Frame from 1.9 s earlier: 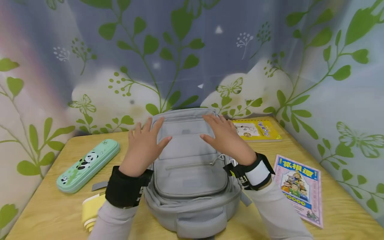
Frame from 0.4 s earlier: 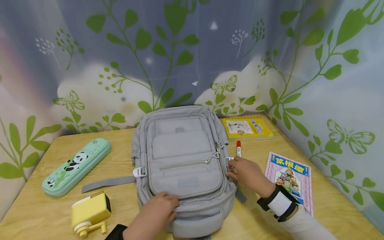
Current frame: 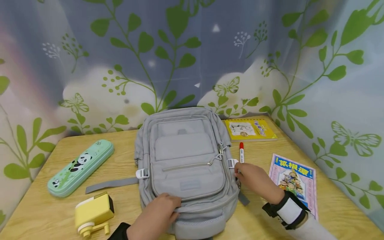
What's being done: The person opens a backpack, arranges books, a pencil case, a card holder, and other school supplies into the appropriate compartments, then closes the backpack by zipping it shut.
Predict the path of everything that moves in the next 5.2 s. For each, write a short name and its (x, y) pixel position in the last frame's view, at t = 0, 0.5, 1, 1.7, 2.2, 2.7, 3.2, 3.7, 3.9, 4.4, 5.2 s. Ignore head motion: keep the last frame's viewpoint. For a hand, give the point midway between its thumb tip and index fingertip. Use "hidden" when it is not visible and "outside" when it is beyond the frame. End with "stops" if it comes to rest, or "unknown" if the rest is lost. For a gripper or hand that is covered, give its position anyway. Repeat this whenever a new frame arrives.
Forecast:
gray backpack: (188, 170) (187, 170) (188, 171) (188, 171) (188, 171) (189, 171) (188, 170) (188, 171) (189, 171) (188, 168) (182, 162)
left hand: (181, 210) (181, 209) (185, 210) (193, 210) (166, 213) (138, 188) (141, 175) (181, 180) (186, 177) (184, 170) (174, 178)
right hand: (233, 173) (230, 194) (186, 221) (202, 211) (207, 217) (211, 216) (210, 216) (207, 183) (206, 170) (231, 122) (232, 126)

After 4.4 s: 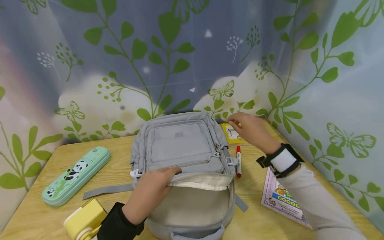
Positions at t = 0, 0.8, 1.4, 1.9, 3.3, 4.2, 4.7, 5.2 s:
gray backpack: (183, 173) (178, 168) (178, 167) (178, 168) (175, 168) (182, 167) stops
yellow book: (234, 133) (234, 133) (226, 126) (236, 133) (212, 139) (181, 171) (179, 174) (178, 173)
left hand: (179, 175) (169, 183) (169, 184) (169, 183) (173, 167) (178, 150) (175, 153) (176, 147)
right hand: (226, 125) (229, 129) (230, 133) (234, 133) (239, 130) unknown

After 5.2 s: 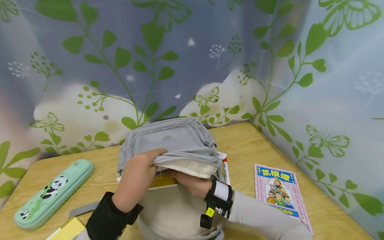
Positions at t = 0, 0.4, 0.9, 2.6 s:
pink illustrated book: (280, 196) (280, 196) (280, 196) (260, 155)
left hand: (163, 156) (163, 162) (167, 173) (166, 176)

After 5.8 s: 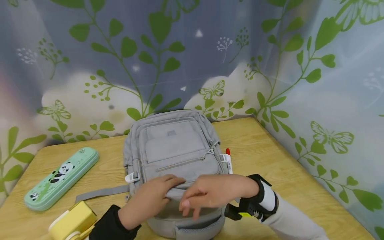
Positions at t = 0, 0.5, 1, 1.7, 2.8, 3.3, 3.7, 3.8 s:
left hand: (179, 184) (140, 186) (133, 192) (132, 208) (179, 226) (178, 211) (169, 214) (170, 213)
right hand: (182, 200) (164, 165) (157, 170) (156, 173) (174, 185) (183, 228) (183, 232) (184, 232)

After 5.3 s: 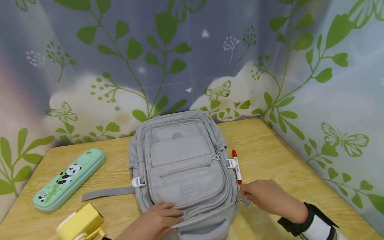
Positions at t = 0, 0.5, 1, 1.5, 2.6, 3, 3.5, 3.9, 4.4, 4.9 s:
left hand: (183, 221) (181, 224) (180, 222) (183, 175) (202, 156) (202, 156) unknown
right hand: (243, 194) (239, 168) (238, 169) (221, 149) (227, 159) (231, 189) (208, 215) (208, 205) (206, 191) (209, 195)

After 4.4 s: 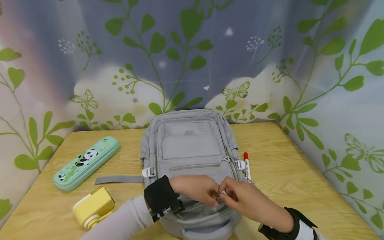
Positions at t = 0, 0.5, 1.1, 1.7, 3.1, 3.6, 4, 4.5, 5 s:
yellow crank pencil sharpener: (94, 208) (94, 208) (94, 208) (94, 208) (94, 208) (94, 208) (94, 208) (115, 210) hidden
left hand: (216, 200) (208, 213) (178, 201) (147, 181) (185, 165) (173, 159) (109, 189) (110, 201) (150, 191)
right hand: (218, 190) (220, 195) (219, 192) (220, 193) (215, 158) (209, 150) (213, 147) (211, 148) (210, 141)

